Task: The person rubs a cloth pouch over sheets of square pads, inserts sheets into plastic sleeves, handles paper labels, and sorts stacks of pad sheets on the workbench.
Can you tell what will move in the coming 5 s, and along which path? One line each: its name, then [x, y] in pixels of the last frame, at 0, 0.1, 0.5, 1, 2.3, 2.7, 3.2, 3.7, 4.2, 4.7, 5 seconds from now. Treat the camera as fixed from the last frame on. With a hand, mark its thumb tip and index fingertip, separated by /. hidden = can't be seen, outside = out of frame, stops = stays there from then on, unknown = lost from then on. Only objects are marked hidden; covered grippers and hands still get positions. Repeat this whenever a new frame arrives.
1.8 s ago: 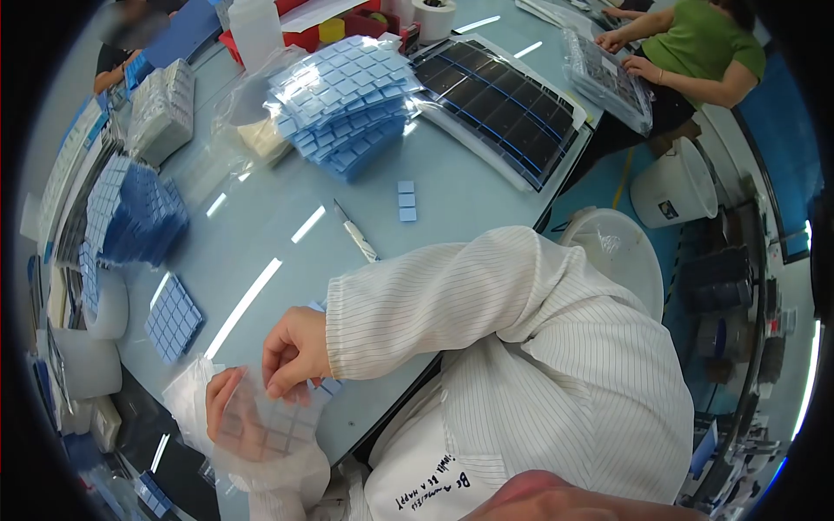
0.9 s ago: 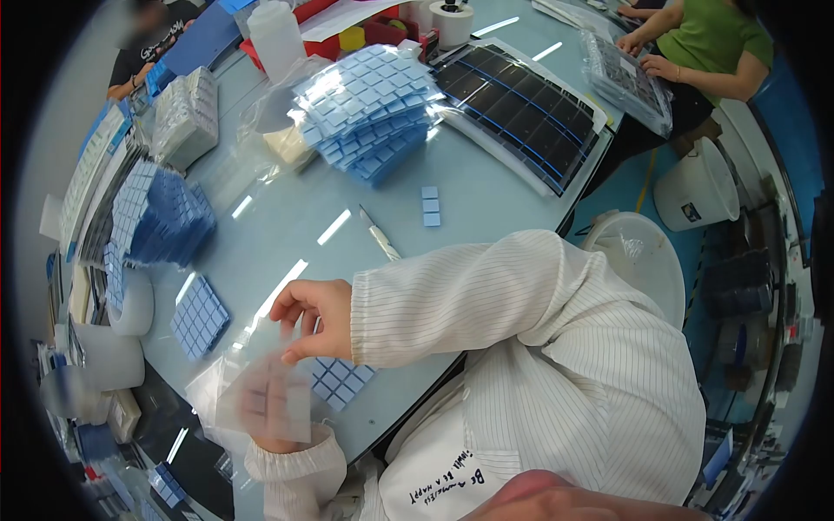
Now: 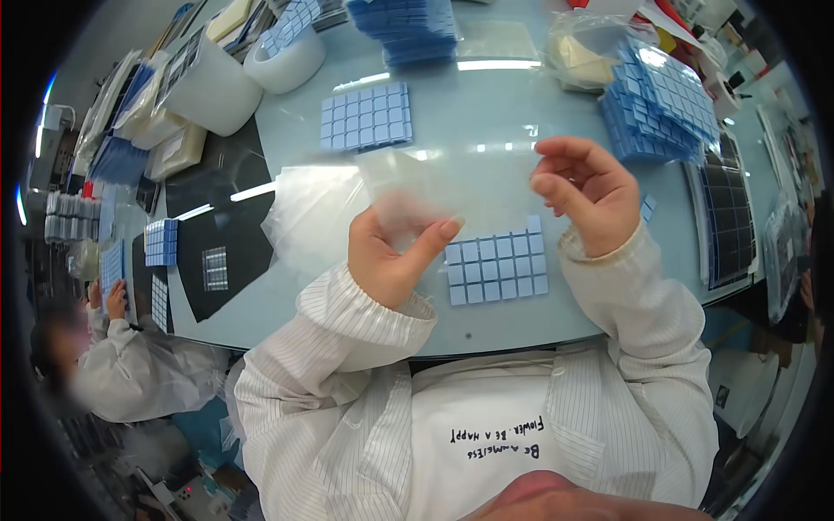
clear plastic film sheet: [480, 182] [481, 191] [489, 189] [502, 195] [501, 258] [500, 259] [500, 258] [499, 260] stops
frosted backing sheet: [407, 193] [414, 200] [425, 195] [330, 221] [327, 229] stops
white knotted cloth pouch: hidden hidden hidden [359, 306] [465, 371] stops
left hand: [449, 225]/[445, 216] [455, 228]/[449, 219] [463, 226]/[446, 236] [300, 205]/[270, 241] [439, 372]/[440, 352] stops
right hand: [532, 185]/[538, 146] [541, 180]/[544, 157] [548, 174]/[549, 163] [569, 150]/[570, 143] [554, 238]/[555, 233] stops

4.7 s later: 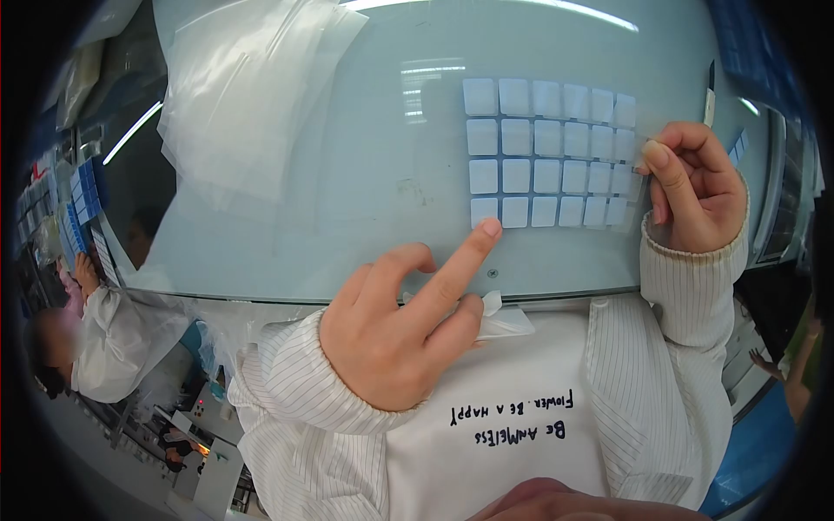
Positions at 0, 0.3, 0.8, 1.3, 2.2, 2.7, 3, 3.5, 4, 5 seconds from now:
white knotted cloth pouch: [487, 318] [486, 318] [486, 318] [483, 318] [480, 318] [440, 350] [446, 248] [532, 221] [508, 160] [565, 213]
left hand: [454, 332]/[444, 309] [449, 332]/[446, 310] [448, 312]/[437, 310] [450, 328]/[450, 307] [447, 325]/[452, 304] [423, 371]/[462, 355] [452, 249]/[509, 244] [535, 226]/[604, 234] [498, 167]/[581, 149] [581, 215]/[628, 218]
right hand: [652, 151]/[652, 142] [651, 150]/[651, 141] [650, 153]/[649, 140] [648, 152]/[650, 143] [645, 155]/[647, 144] [640, 153]/[643, 144] [653, 154]/[655, 146] [644, 156]/[646, 145] [645, 158]/[651, 148] [735, 152]/[734, 126]

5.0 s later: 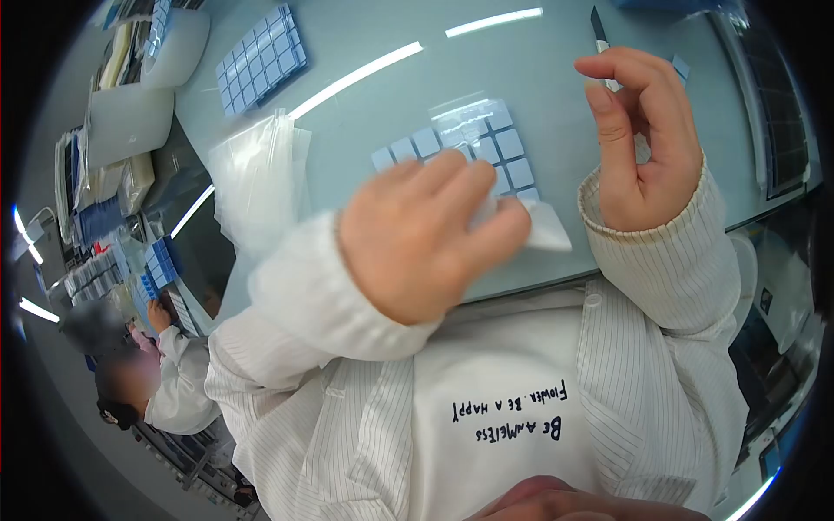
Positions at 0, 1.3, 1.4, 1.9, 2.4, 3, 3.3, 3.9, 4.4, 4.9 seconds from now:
clear plastic film sheet: [459, 172] [459, 172] [459, 172] [459, 172] [459, 172] [459, 172] [459, 172] [459, 172] [517, 284] hidden
white knotted cloth pouch: [502, 219] [463, 285] [418, 262] [304, 215] stops
sheet of blue square pads: [459, 172] [459, 172] [459, 172] [459, 172] [459, 172] [459, 172] [459, 172] [459, 172] [517, 283] hidden
left hand: [463, 219]/[503, 208] [410, 313]/[429, 297] [381, 315]/[384, 297] [483, 312]/[465, 249] [480, 315]/[455, 244] [467, 305]/[438, 248] [455, 323]/[437, 271] [428, 302]/[428, 278] [355, 293]/[378, 289] [375, 293]/[386, 290]
right hand: [604, 92]/[589, 68] [531, 129]/[520, 85] [528, 134]/[507, 82] [533, 119]/[505, 68] [516, 115]/[497, 97] [456, 345]/[451, 336] [449, 373]/[437, 370] [455, 184]/[422, 118] [558, 316]/[504, 310] unknown

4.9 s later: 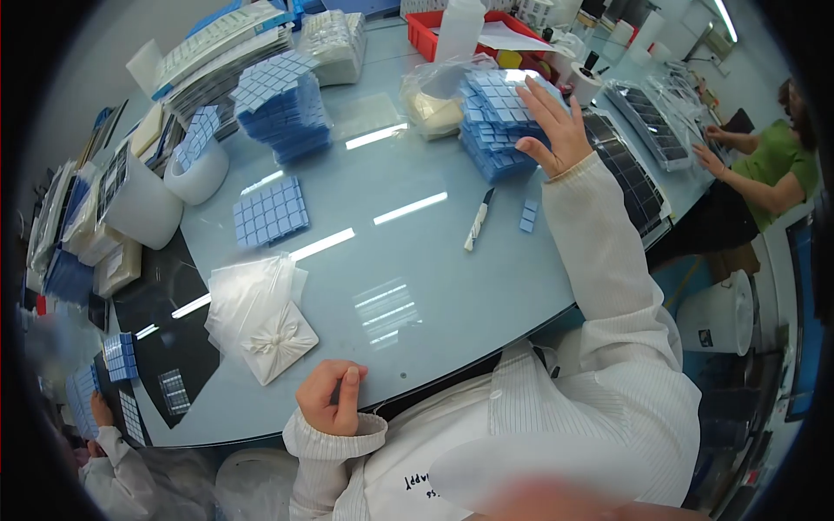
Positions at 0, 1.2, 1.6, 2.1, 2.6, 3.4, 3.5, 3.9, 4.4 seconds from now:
stack of frosted plastic sheets: [252, 296] [252, 296] [252, 296] [252, 296] [252, 296] [251, 290] [251, 290] [221, 318] [232, 312]
white knotted cloth pouch: [278, 343] [278, 343] [278, 343] [278, 343] [316, 311] [335, 304] stops
left hand: [353, 370]/[358, 373] [286, 351]/[280, 330] [277, 348]/[280, 330] [294, 348]/[302, 332] [317, 312]/[333, 295] [255, 329]/[230, 300] [255, 328]/[229, 299] [201, 316]/[192, 298] [213, 295]/[199, 290]
right hand: [508, 147]/[521, 91] [612, 356]/[611, 341] [625, 362]/[611, 364] [613, 374]/[606, 386] [679, 317]/[671, 324] [470, 309]/[484, 286] [475, 324]/[488, 295] [485, 339]/[492, 310] [479, 331]/[484, 302]

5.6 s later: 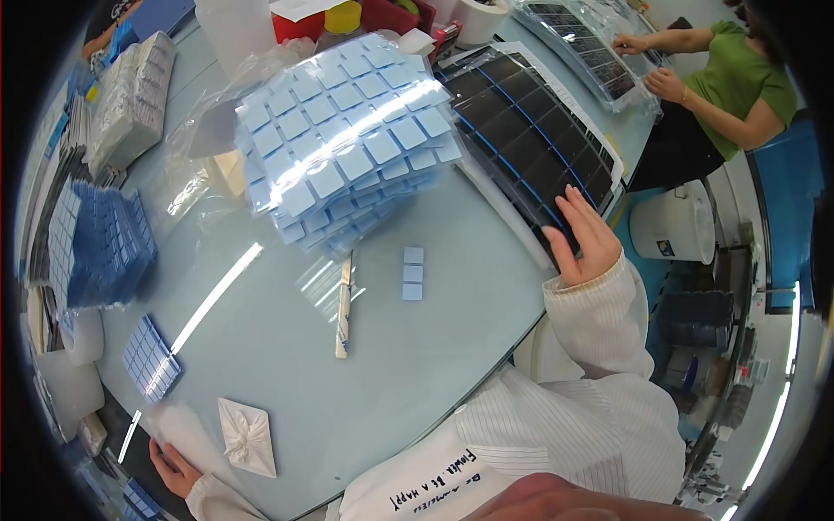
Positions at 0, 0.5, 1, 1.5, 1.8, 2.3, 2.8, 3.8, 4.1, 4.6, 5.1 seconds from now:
stack of frosted plastic sheets: [182, 436] [182, 436] [181, 436] [182, 433] [183, 430] [191, 424] [190, 420] [210, 447] [216, 441] [191, 437] [148, 447]
black panel sheet with blue stripes: [532, 141] [556, 129] [560, 132] [534, 132] [543, 150] stops
left hand: [163, 444]/[152, 437] [160, 445]/[149, 437] [161, 445]/[151, 441] [161, 444]/[148, 436] [162, 443]/[149, 437] [168, 442]/[158, 438] [181, 442]/[176, 446] [207, 463]/[201, 461] [213, 465]/[211, 471] [193, 452]/[184, 441] [143, 452]/[134, 441]
right hand: [548, 233]/[564, 198] [635, 178]/[612, 184] [635, 178]/[610, 179] [571, 225]/[575, 192] [548, 231]/[564, 198] [561, 314]/[551, 272] [364, 425]/[357, 408] [360, 407]/[361, 400] [361, 415]/[371, 401] [368, 432]/[382, 402] [395, 426]/[392, 412]

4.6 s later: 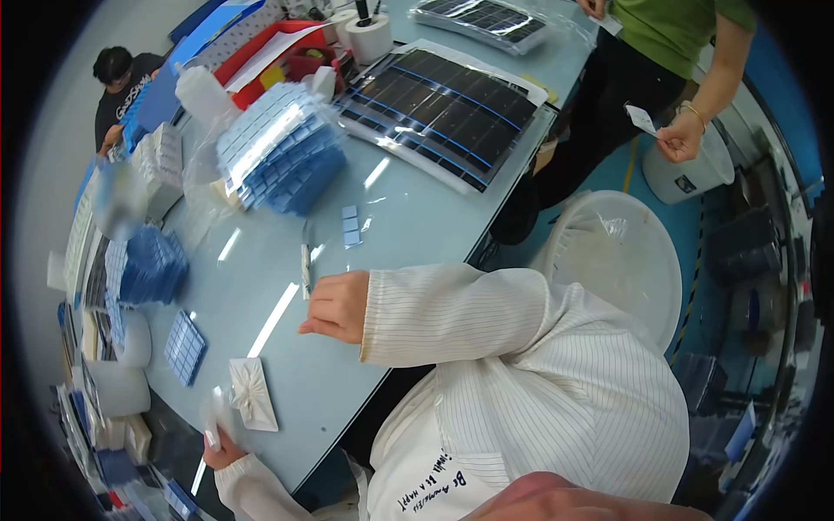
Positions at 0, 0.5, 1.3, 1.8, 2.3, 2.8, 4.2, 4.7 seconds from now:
stack of frosted plastic sheets: [216, 414] [182, 430] [176, 421] [180, 420] [186, 421] [187, 418] [161, 424] outside
white printed paper label: [641, 120] [641, 120] [641, 120] [595, 102] [383, 129] [227, 268] [141, 497] outside
left hand: [214, 423]/[211, 420] [174, 431]/[170, 427] [167, 412]/[170, 423] [173, 419]/[177, 426] [174, 421]/[183, 425] [179, 424]/[184, 430] [170, 434]/[175, 437] outside
right hand: [305, 338]/[328, 323] [314, 319]/[315, 311] [640, 139]/[633, 144] [576, 129]/[575, 125] [432, 159]/[434, 151] [324, 227]/[325, 219] [131, 462]/[132, 453] [188, 503]/[190, 496]

